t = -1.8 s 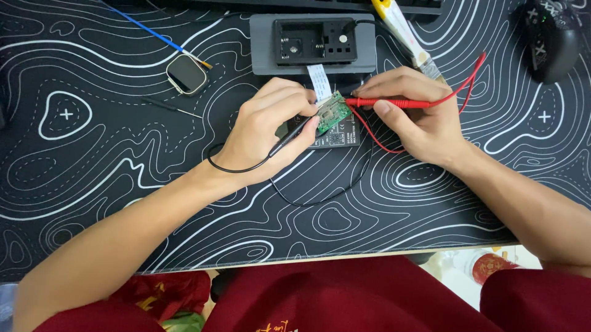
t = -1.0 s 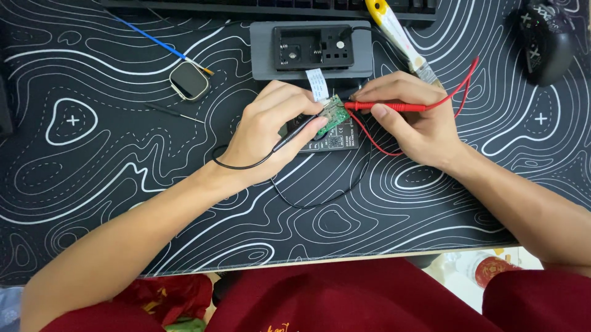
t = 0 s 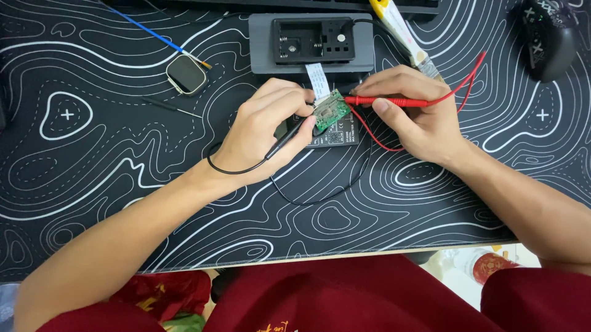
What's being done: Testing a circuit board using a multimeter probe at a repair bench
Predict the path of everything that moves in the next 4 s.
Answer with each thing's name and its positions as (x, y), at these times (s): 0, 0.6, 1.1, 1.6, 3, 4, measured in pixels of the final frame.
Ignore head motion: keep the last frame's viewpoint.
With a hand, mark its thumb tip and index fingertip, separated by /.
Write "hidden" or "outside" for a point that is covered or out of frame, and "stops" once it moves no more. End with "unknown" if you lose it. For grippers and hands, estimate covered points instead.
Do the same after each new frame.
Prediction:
black multimeter probe: (286, 139) (293, 130) (292, 132) (291, 132) (301, 130) (301, 128)
left hand: (312, 117)/(305, 122) (321, 112)/(318, 110) (320, 111)/(319, 112) (316, 114)/(316, 113) (325, 113)/(321, 108) (328, 111)/(324, 111)
right hand: (375, 98)/(359, 93) (374, 99)/(359, 93) (374, 98)/(358, 93) (376, 98)/(361, 94) (385, 96)/(373, 96) (383, 99)/(373, 94)

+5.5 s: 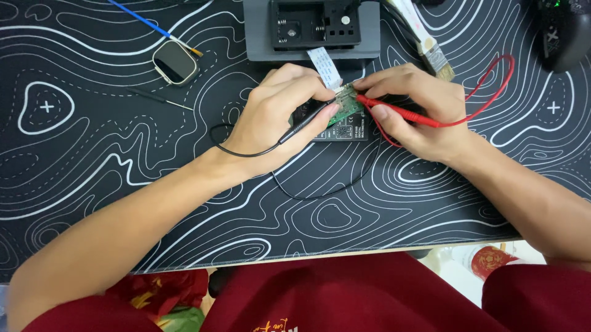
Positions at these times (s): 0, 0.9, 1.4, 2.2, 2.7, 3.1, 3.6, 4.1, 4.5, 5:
red multimeter probe: (395, 111) (395, 110) (396, 111) (398, 111) (398, 112) (406, 103) stops
left hand: (334, 107)/(330, 101) (329, 108)/(327, 105) (324, 111)/(320, 109) (322, 114)/(324, 99) (327, 111)/(328, 101) (330, 111)/(334, 100) (327, 113)/(330, 103) (332, 114)/(335, 104) (329, 115)/(335, 96) (329, 116)/(340, 88)
right hand: (373, 105)/(370, 96) (371, 102)/(368, 100) (372, 103)/(367, 99) (373, 102)/(367, 99) (373, 103)/(366, 101) (382, 95)/(373, 96) (381, 96)/(370, 83) (383, 100)/(359, 84) stops

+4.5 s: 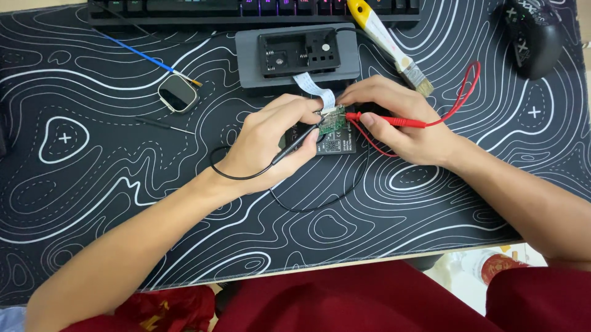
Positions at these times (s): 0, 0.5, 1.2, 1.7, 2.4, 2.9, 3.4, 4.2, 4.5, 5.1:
left hand: (315, 131)/(319, 114) (315, 132)/(323, 107) (317, 129)/(324, 102) (320, 129)/(323, 107) (320, 131)/(317, 125) (321, 124)/(323, 120) (318, 124)/(317, 123) (313, 124)/(311, 119) (320, 126)/(317, 117) (322, 128)/(319, 117)

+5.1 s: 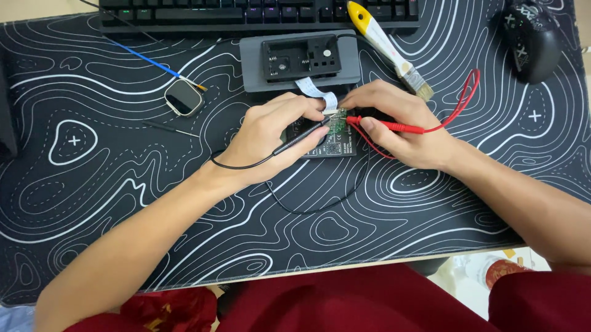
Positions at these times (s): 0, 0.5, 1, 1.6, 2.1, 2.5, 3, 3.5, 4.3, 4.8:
black multimeter probe: (299, 137) (288, 142) (288, 141) (292, 137) (297, 137) (291, 139) (290, 138) (300, 137) (287, 144) (294, 139)
left hand: (324, 131)/(321, 120) (313, 130)/(305, 128) (314, 129)/(307, 124) (321, 130)/(316, 122) (325, 128)/(317, 124) (319, 129)/(314, 125) (319, 128)/(316, 122) (326, 128)/(317, 125) (315, 128)/(309, 126) (322, 129)/(318, 124)

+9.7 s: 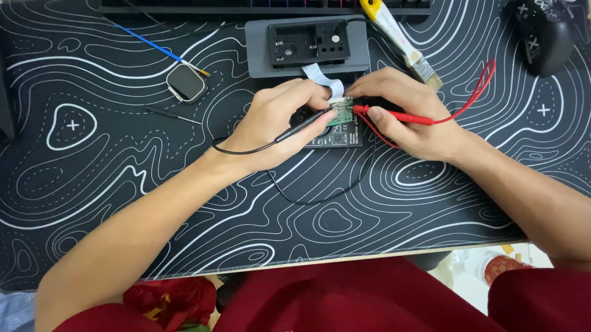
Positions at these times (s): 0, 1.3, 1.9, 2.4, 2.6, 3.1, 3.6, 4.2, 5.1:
black multimeter probe: (301, 125) (302, 126) (296, 128) (289, 129) (288, 128) (287, 129) (301, 124) stops
left hand: (331, 115)/(323, 115) (331, 113)/(318, 116) (326, 115)/(318, 119) (319, 118)/(318, 114) (320, 118)/(323, 107) (325, 121)/(327, 102) (335, 117)/(331, 116) (325, 116)/(322, 114) (328, 115)/(325, 115)

